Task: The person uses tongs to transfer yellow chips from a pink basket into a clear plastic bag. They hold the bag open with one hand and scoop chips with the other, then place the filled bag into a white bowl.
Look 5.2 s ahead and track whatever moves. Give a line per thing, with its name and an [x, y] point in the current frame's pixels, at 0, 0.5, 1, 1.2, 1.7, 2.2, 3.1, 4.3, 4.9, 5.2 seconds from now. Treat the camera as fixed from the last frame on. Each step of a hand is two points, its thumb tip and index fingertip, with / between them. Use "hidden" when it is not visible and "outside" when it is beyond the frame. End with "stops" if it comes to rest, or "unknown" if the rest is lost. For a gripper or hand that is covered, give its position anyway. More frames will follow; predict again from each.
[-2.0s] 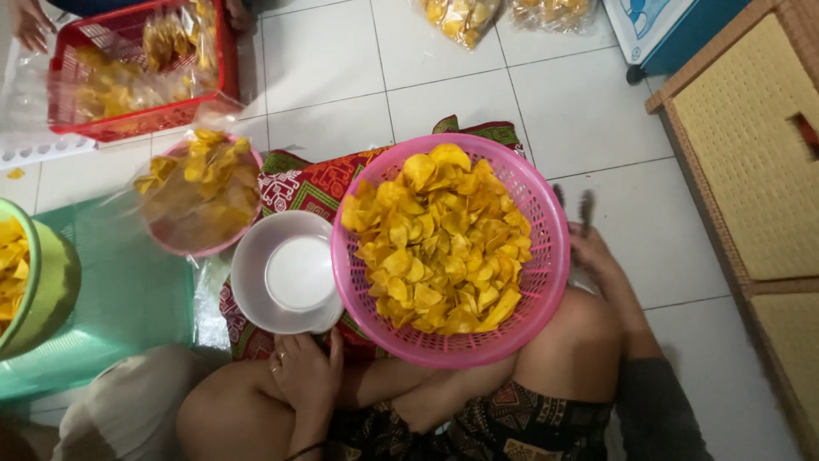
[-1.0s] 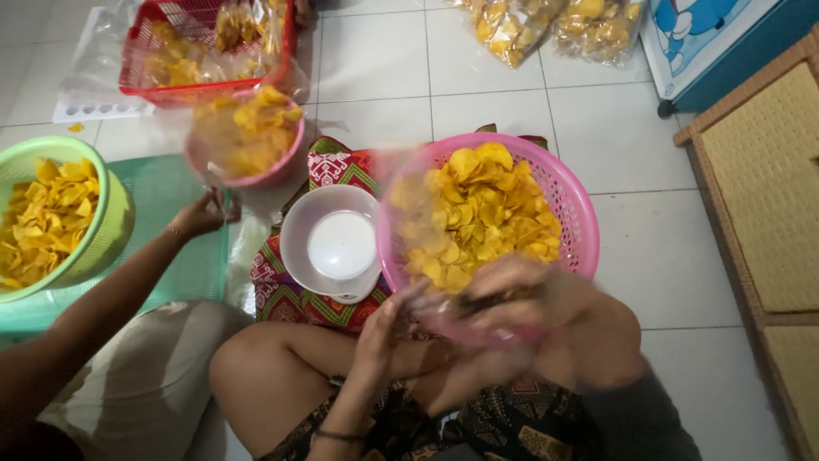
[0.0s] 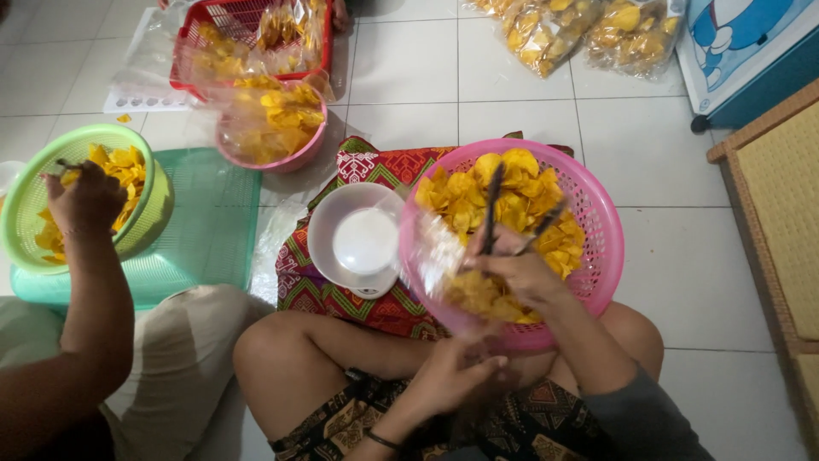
metal tongs: [512, 228] [613, 180] [623, 204] [626, 211] [633, 227] [770, 422] [586, 365] [647, 404] [476, 406] [525, 397]
clear plastic bag: hidden [479, 346] [471, 365] [476, 367] [446, 372] [430, 371] [461, 387] [400, 349] [478, 349] [464, 379]
stack of clear plastic bags: [429, 254] [560, 173] hidden hidden hidden hidden hidden hidden hidden hidden
left hand: [502, 362]/[507, 328] [501, 368]/[503, 369] [471, 356]/[489, 356] [478, 363]/[498, 361] [432, 362]/[454, 359] [409, 363]/[425, 357] [434, 400]/[437, 403] [386, 340]/[394, 339] [459, 395]/[472, 376] [448, 382]/[462, 369]
right hand: [466, 264]/[473, 254] [579, 187]/[588, 183] [600, 226]/[607, 228] [605, 224]/[610, 230] [615, 247]/[618, 248] [797, 397]/[747, 428] [541, 366]/[536, 342] [606, 357]/[607, 356] [460, 418]/[458, 401] [491, 409]/[492, 405]

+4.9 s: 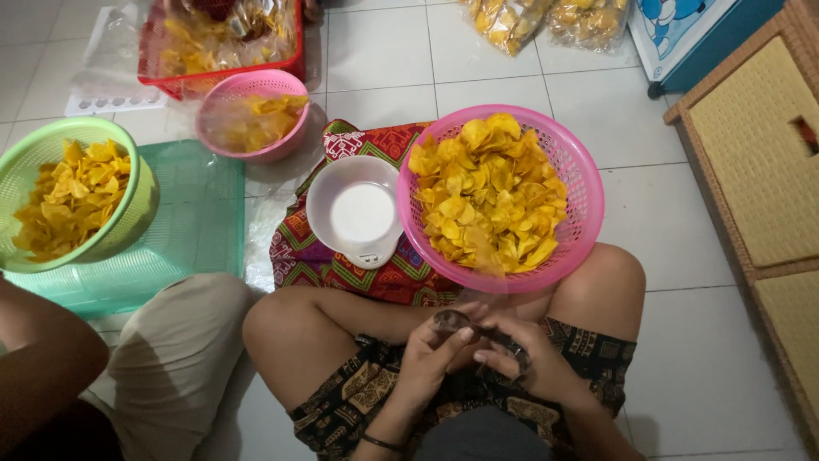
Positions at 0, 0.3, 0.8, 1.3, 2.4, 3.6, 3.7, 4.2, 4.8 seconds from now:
metal tongs: [486, 339] [530, 326] [528, 329] [496, 331] [500, 337] [552, 302] [546, 306] [575, 310] [562, 308]
clear plastic bag: [484, 288] [472, 318] [440, 249] [446, 250] [446, 255] [506, 375] [483, 349] [489, 362] [464, 321]
left hand: [471, 329]/[480, 314] [459, 321]/[470, 309] [416, 275]/[428, 248] [426, 286]/[434, 252] [439, 305]/[447, 277] [493, 370]/[489, 376] [468, 342]/[426, 280] [429, 338]/[444, 302] [470, 362]/[470, 360]
right hand: [474, 352]/[469, 339] [500, 342]/[500, 338] [573, 319]/[478, 320] [524, 303]/[475, 356] [523, 311]/[479, 361] [539, 299]/[528, 324] [534, 308]/[522, 328] [541, 354]/[546, 349] [529, 320]/[530, 330]

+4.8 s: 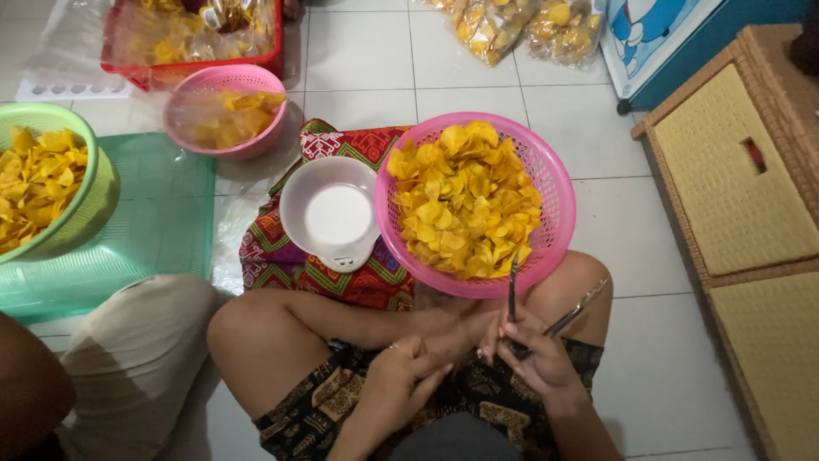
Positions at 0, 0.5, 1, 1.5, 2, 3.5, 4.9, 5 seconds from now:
metal tongs: [537, 314] [527, 317] [526, 341] [504, 352] [494, 344] [495, 347] [477, 339] [473, 339]
clear plastic bag: [442, 327] [372, 282] [379, 291] [406, 266] [404, 276] [406, 303] [438, 263] [438, 262]
left hand: [447, 367]/[447, 366] [395, 327]/[394, 298] [396, 328]/[400, 304] [431, 292]/[422, 259] [429, 312]/[438, 289] [438, 318]/[442, 305] [433, 324]/[434, 331] [427, 318]/[432, 311]
right hand: [506, 326]/[506, 336] [543, 327]/[487, 317] [577, 325]/[491, 354] [545, 336]/[478, 370] [526, 321]/[474, 368] [525, 324]/[474, 370] [483, 340]/[473, 364] [479, 344]/[471, 366]

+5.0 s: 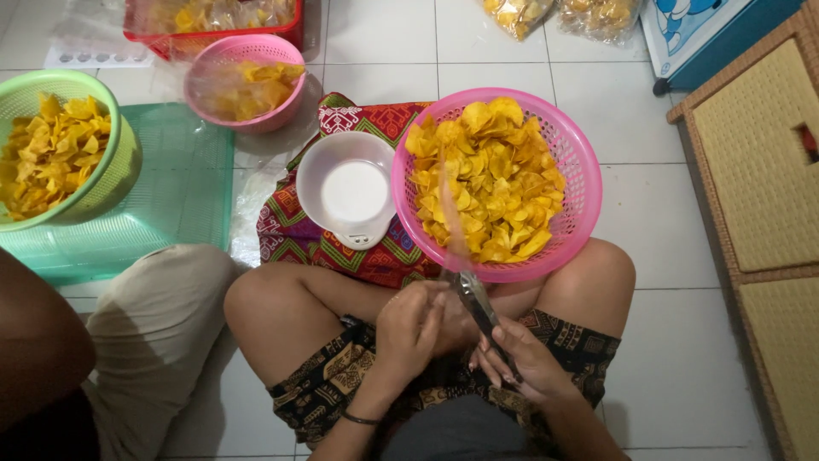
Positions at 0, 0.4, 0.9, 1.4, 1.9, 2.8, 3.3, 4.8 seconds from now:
metal tongs: [486, 323] [489, 321] [465, 350] [476, 327] [469, 338] [457, 331] [473, 321] [468, 322]
clear plastic bag: [454, 243] [428, 263] [390, 241] [422, 257] [407, 251] [425, 287] [412, 272] [441, 303]
left hand: [440, 299]/[446, 292] [439, 301]/[430, 310] [411, 281]/[416, 278] [439, 302]/[437, 304] [429, 298]/[432, 294] [457, 302]/[458, 294] [457, 307]/[454, 298] [456, 313]/[460, 300]
right hand: [492, 328]/[482, 349] [497, 324]/[485, 347] [469, 358]/[467, 374] [481, 328]/[478, 353] [475, 335]/[470, 362] [465, 350]/[460, 358] [479, 338]/[478, 327] [475, 341]/[478, 314]

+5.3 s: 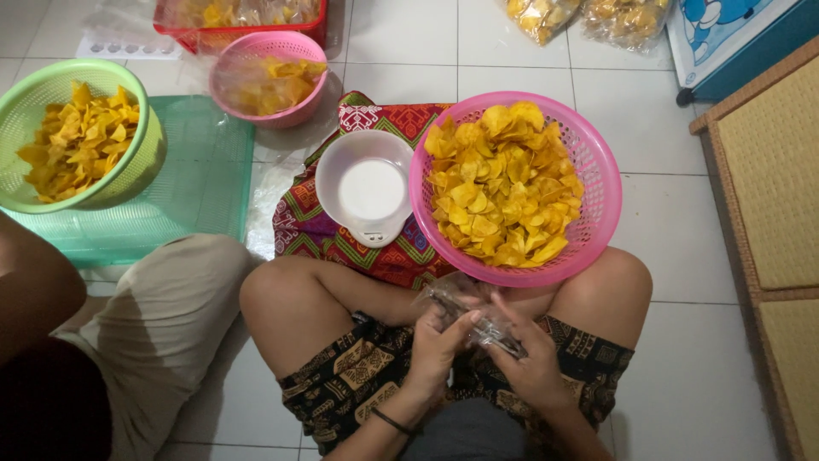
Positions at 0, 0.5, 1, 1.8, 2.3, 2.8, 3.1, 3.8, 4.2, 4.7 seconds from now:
metal tongs: [479, 325] [466, 348] [473, 346] [471, 347] [477, 346] [489, 339] [496, 340] [487, 342] [494, 333] [477, 349]
clear plastic bag: [463, 311] [455, 343] [468, 346] [458, 337] [468, 342] [458, 321] [454, 319] [459, 325] [477, 329] [461, 353]
left hand: [478, 314]/[476, 305] [455, 339]/[450, 303] [463, 362]/[465, 336] [442, 346]/[435, 318] [466, 339]/[454, 334] [428, 312]/[422, 274] [421, 302]/[430, 307] [441, 310]/[444, 307] [468, 373]/[438, 278] [482, 362]/[474, 333]
right hand: [484, 343]/[495, 297] [476, 364]/[468, 339] [487, 355]/[487, 342] [476, 364]/[471, 327] [479, 359]/[478, 334] [494, 354]/[492, 328] [497, 352]/[499, 327] [486, 357]/[485, 328] [501, 344]/[497, 321] [479, 358]/[470, 342]

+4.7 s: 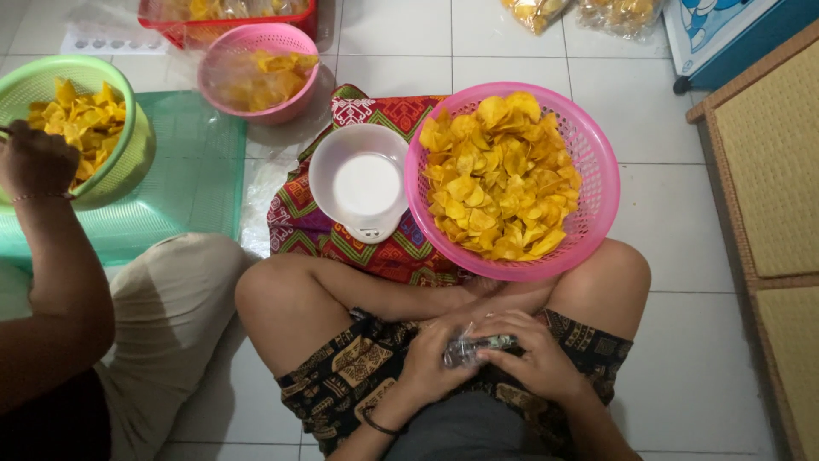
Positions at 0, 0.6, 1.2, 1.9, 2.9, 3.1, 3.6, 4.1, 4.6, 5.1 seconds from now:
metal tongs: [476, 344] [539, 305] [575, 189] [595, 223] [610, 229] [615, 225] [587, 200] [632, 229] [639, 234] [598, 191]
clear plastic bag: [461, 348] [447, 307] [414, 289] [423, 295] [410, 287] [415, 289] [422, 290] [410, 281] [432, 280] [422, 281]
left hand: [481, 356]/[473, 328] [432, 317]/[421, 320] [417, 307]/[404, 290] [423, 302]/[407, 281] [407, 301]/[399, 283] [416, 304]/[402, 287] [414, 303]/[404, 283] [408, 291]/[397, 276] [437, 283]/[421, 267] [424, 290]/[414, 274]
right hand: [479, 353]/[469, 337] [560, 318]/[555, 301] [585, 187]/[595, 179] [647, 234]/[630, 217] [633, 238]/[638, 225] [628, 231]/[638, 217] [593, 207]/[591, 189] [665, 228]/[659, 225] [689, 246]/[677, 230] [606, 203]/[610, 179]

